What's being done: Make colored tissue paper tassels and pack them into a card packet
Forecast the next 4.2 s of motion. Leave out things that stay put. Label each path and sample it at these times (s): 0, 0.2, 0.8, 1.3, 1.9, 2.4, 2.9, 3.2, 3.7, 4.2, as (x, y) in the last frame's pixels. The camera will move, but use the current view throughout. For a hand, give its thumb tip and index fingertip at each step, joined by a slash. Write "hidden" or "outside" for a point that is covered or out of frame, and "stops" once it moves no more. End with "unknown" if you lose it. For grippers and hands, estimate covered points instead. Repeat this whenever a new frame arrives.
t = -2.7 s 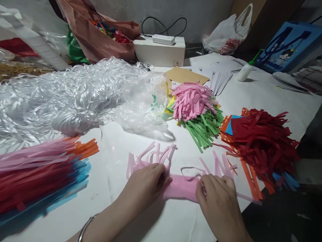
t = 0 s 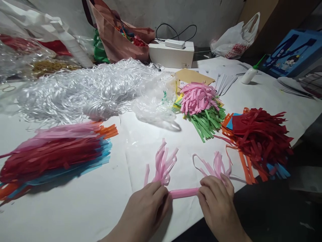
pink fringed tissue sheet: (184, 193) (183, 192) (177, 193) (186, 192) (183, 191) outside outside outside outside (184, 239)
left hand: (166, 193)/(165, 204) (165, 190)/(165, 198) (168, 196)/(172, 202) (170, 193)/(171, 201) (170, 194)/(174, 203) outside outside outside (156, 219)/(162, 221) (152, 219)/(163, 227)
right hand: (202, 190)/(198, 196) (202, 186)/(200, 192) (183, 194)/(181, 200) (204, 189)/(199, 194) (191, 192)/(185, 193) outside outside outside (211, 233)/outside (189, 235)/outside

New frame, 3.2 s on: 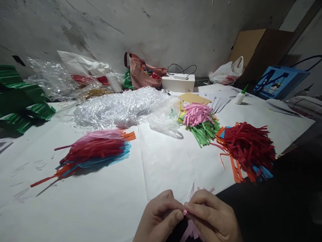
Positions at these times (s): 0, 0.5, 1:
pink fringed tissue sheet: (187, 216) (193, 211) (181, 200)
left hand: (182, 211)/(186, 216) (163, 186)/(167, 189) (161, 184)/(167, 197)
right hand: (193, 214)/(183, 207) (198, 193)/(193, 201) (184, 196)/(180, 204)

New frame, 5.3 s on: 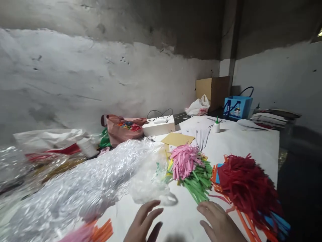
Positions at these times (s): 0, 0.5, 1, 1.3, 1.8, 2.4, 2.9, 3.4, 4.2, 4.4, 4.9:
stack of pink fringed tissue paper: (185, 160) (186, 153) (186, 164) (189, 162) (200, 164) (209, 136) (243, 144) (247, 180) (232, 167) stops
left hand: (164, 212)/(168, 201) (191, 168)/(192, 161) (201, 183)/(200, 171) (181, 148)/(182, 154) (189, 157)/(188, 160) (182, 160)/(178, 155) (177, 175)/(175, 171) (176, 173)/(175, 175) (173, 169)/(171, 168) stops
right hand: (208, 219)/(196, 211) (195, 155)/(196, 154) (179, 154)/(180, 152) (187, 150)/(185, 150) (202, 158)/(199, 154) (216, 122)/(214, 123) (263, 122)/(260, 125) (217, 154)/(218, 153) (176, 169)/(175, 170) (177, 168)/(175, 169) (179, 177)/(180, 171)

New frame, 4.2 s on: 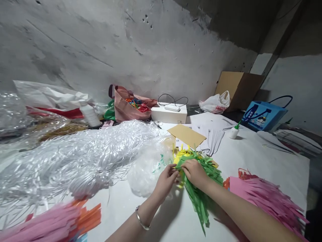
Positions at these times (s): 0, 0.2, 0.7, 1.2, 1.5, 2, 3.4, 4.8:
left hand: (180, 169)/(177, 166) (181, 168)/(178, 164) (180, 169)/(178, 166) (180, 170)/(178, 167) (180, 170)/(179, 167) (180, 171)/(179, 167) (184, 177)/(181, 170) (180, 171)/(182, 172)
right hand: (181, 169)/(181, 169) (184, 168)/(181, 169) (184, 179)/(187, 173) (186, 177)/(188, 175) (185, 181)/(188, 178) (186, 178)/(187, 177) (200, 152)/(202, 149) (187, 168)/(185, 171)

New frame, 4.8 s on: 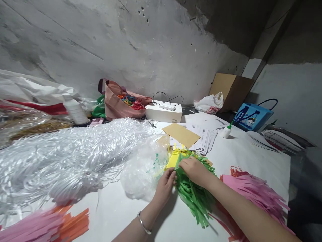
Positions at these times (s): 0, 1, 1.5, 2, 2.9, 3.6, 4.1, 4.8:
green fringed tissue sheet: hidden hidden hidden hidden (190, 154) (207, 143) (239, 139) outside
left hand: (176, 171)/(177, 172) (177, 171)/(177, 171) (177, 173)/(178, 173) (176, 173)/(176, 168) (175, 172)/(178, 175) (169, 164)/(170, 168) (198, 165)/(184, 146) outside
right hand: (183, 167)/(180, 170) (182, 168)/(181, 173) (177, 168)/(174, 167) (180, 169)/(181, 165) (196, 143)/(198, 140) (227, 131)/(230, 129) (248, 136)/(242, 131) outside/(211, 182)

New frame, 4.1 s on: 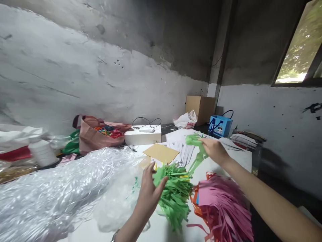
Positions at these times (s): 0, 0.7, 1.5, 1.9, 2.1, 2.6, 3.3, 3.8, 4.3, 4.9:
green fringed tissue sheet: (196, 148) (152, 235) outside outside outside outside outside outside outside outside
left hand: (165, 176)/(155, 163) (142, 240)/(146, 240) outside unknown
right hand: (201, 144)/(197, 142) outside/(160, 181) outside/(150, 237) outside outside outside outside outside outside outside

